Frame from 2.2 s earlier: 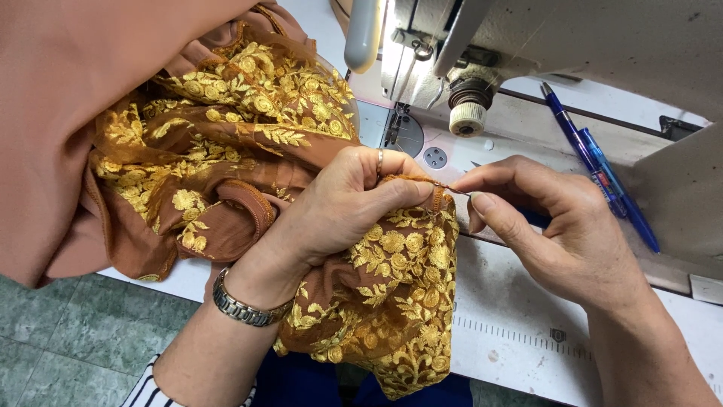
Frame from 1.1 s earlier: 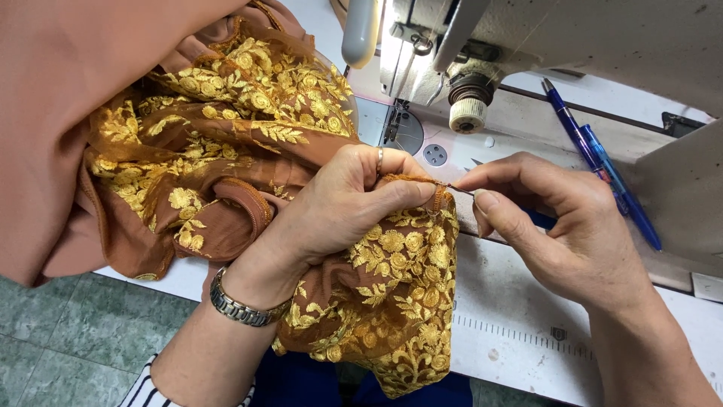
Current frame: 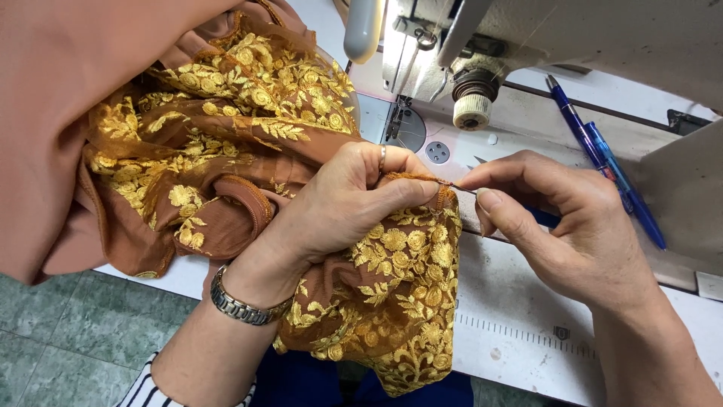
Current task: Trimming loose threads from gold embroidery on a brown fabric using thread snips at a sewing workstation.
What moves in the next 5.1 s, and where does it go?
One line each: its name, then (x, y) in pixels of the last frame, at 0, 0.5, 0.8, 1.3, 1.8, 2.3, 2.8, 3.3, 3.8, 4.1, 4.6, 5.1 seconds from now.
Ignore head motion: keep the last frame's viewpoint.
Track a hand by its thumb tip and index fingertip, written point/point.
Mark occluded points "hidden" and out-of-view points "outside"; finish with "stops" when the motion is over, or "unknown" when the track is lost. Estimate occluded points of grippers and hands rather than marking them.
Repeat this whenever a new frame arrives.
blue-handled seam ripper: (533, 214) (533, 214) (525, 214) (508, 203) (499, 188) (501, 196) (495, 191) (516, 179) (525, 210) stops
left hand: (438, 186)/(447, 202) (438, 188)/(440, 208) (440, 188)/(443, 206) (441, 187)/(441, 197) (446, 207)/(437, 215) (443, 194)/(440, 203) (445, 193)/(439, 203) (439, 182)/(432, 196) (439, 182)/(436, 194) stops
right hand: (482, 195)/(461, 186) (478, 197)/(457, 188) (475, 197)/(450, 177) (469, 189)/(441, 175) (485, 164)/(454, 158) (462, 187)/(451, 178) (454, 182)/(454, 177) (474, 168)/(475, 171) (468, 187)/(441, 172) stops

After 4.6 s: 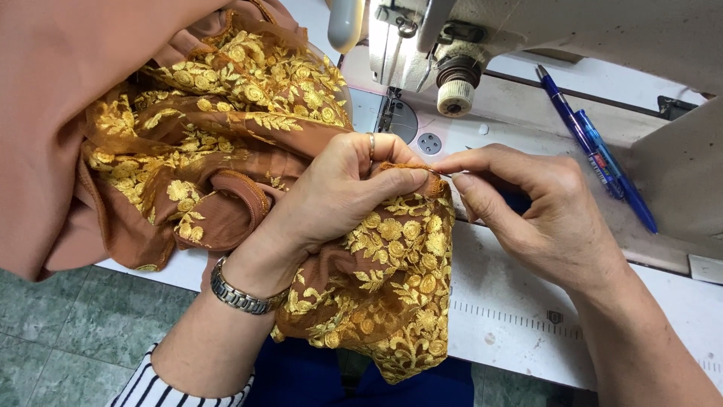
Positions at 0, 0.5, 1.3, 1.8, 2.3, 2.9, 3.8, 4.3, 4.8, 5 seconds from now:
blue-handled seam ripper: (512, 198) (512, 199) (513, 199) (513, 200) (512, 200) (510, 199) (509, 199) (507, 200) (489, 193) (490, 192)

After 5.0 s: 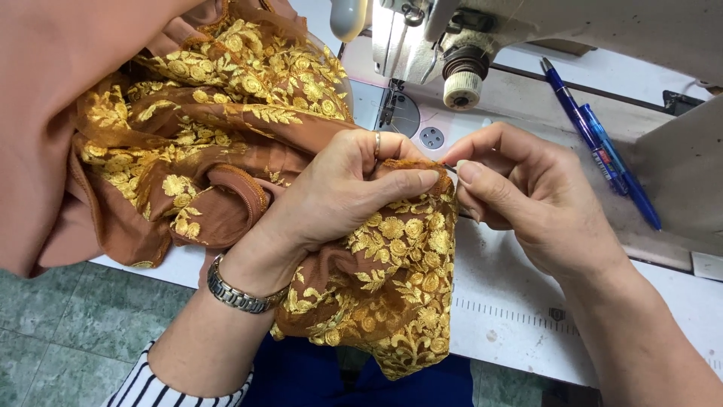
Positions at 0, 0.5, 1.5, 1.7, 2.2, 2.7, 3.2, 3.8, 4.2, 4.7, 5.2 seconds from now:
blue-handled seam ripper: (497, 189) (499, 188) (492, 191) (494, 179) (544, 141) (529, 167) (547, 174) (554, 143) (501, 175) (479, 180) (506, 160)
left hand: (437, 177)/(437, 187) (436, 175)/(435, 186) (441, 186)/(433, 199) (443, 189)/(436, 200) (447, 200)/(439, 211) (446, 200)/(441, 212) (445, 202)/(438, 213) (439, 195)/(436, 203) (436, 186)/(437, 194) (436, 198)/(434, 201) (436, 182)/(433, 192)
right hand: (461, 170)/(444, 166) (466, 170)/(445, 164) (456, 173)/(438, 166) (461, 166)/(445, 163) (532, 122)/(503, 132) (482, 167)/(460, 140) (481, 175)/(488, 185) (512, 136)/(516, 145) (443, 180)/(443, 176) (442, 181)/(446, 187) (468, 157)/(458, 160)

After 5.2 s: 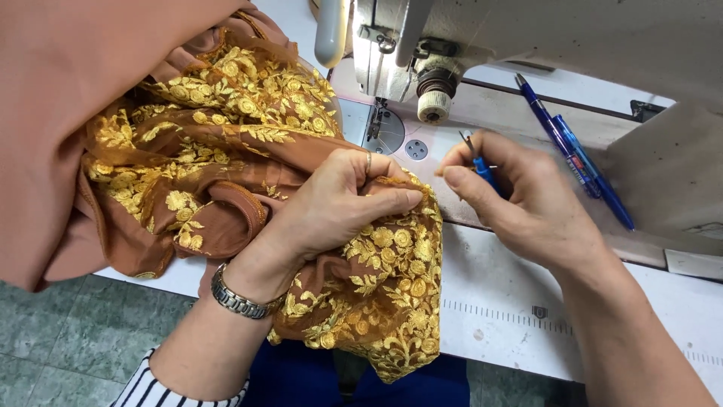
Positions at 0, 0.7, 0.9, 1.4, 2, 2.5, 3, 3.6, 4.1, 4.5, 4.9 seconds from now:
brown garment with gold embroidery: (247, 166) (245, 167) (246, 168) (241, 169) (238, 168) stops
blue-handled seam ripper: (485, 173) (499, 204) (498, 205) (548, 164) (512, 181) (495, 186) (449, 232) stops
red thread snips: (489, 178) (489, 178) (489, 178) (489, 178) (475, 194) (457, 175) (420, 224) stops
left hand: (422, 195)/(420, 205) (419, 187)/(419, 190) (419, 187)/(419, 190) (414, 181)/(418, 173) (408, 179)/(391, 191) (388, 156)/(370, 172) (390, 164)/(377, 186) (394, 171)/(381, 189) stops
right hand: (451, 171)/(442, 174) (447, 189)/(427, 177) (444, 189)/(422, 178) (498, 186)/(516, 166) (488, 216)/(499, 199) (451, 197)/(434, 204) (442, 177)/(391, 228) stops

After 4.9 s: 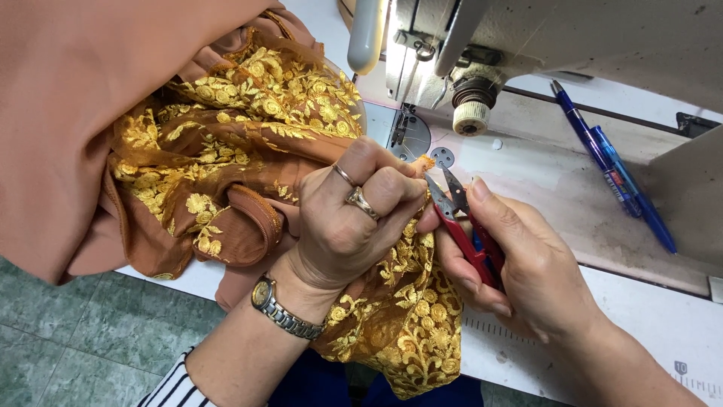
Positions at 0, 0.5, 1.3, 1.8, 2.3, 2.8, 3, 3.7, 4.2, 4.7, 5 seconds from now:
blue-handled seam ripper: (478, 239) (479, 237) (482, 211) (481, 238) (475, 239) (476, 238) (502, 223) (527, 207) (544, 197) stops
red thread snips: (465, 227) (466, 226) (463, 222) (471, 226) (465, 227) (466, 226) (493, 211) (529, 186) (512, 203) stops
left hand: (425, 174)/(413, 191) (428, 173)/(414, 192) (438, 189)/(421, 196) (427, 179)/(412, 192) (426, 178)/(412, 192) (425, 179)/(413, 193) (433, 181)/(416, 188) (454, 184)/(428, 160) (453, 193)/(422, 169) (457, 197)/(424, 176) (458, 198)/(427, 181)
right hand: (476, 182)/(419, 231) (477, 180)/(421, 228) (465, 187)/(430, 224) (479, 182)/(429, 235) (473, 183)/(423, 236) (475, 182)/(426, 234) (508, 175)/(453, 213) (502, 182)/(485, 192) (477, 205)/(492, 201) (470, 206)/(491, 203) (471, 206)/(489, 210)

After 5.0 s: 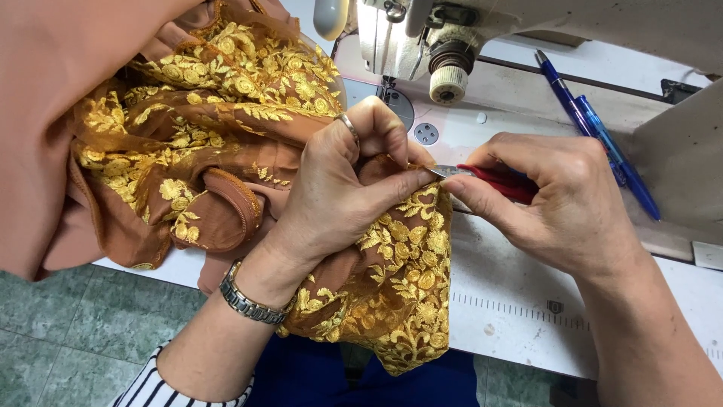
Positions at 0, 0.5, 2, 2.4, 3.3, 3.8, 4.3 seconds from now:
blue-handled seam ripper: (518, 172) (518, 172) (518, 169) (513, 181) (529, 161) (525, 153) (536, 147)
red thread snips: (488, 181) (488, 179) (487, 171) (476, 181) (504, 166) (503, 155) (509, 151)
left hand: (431, 175)/(398, 159) (429, 174)/(395, 153) (429, 164)/(408, 157) (432, 172)/(411, 166) (406, 194)/(393, 153) (420, 166)/(420, 167) (411, 164)/(416, 157)
right hand: (445, 183)/(465, 186) (453, 182)/(471, 188) (449, 175)/(458, 163) (444, 181)/(443, 166) (464, 169)/(474, 173) (463, 158)/(469, 168) (476, 154)/(507, 161)

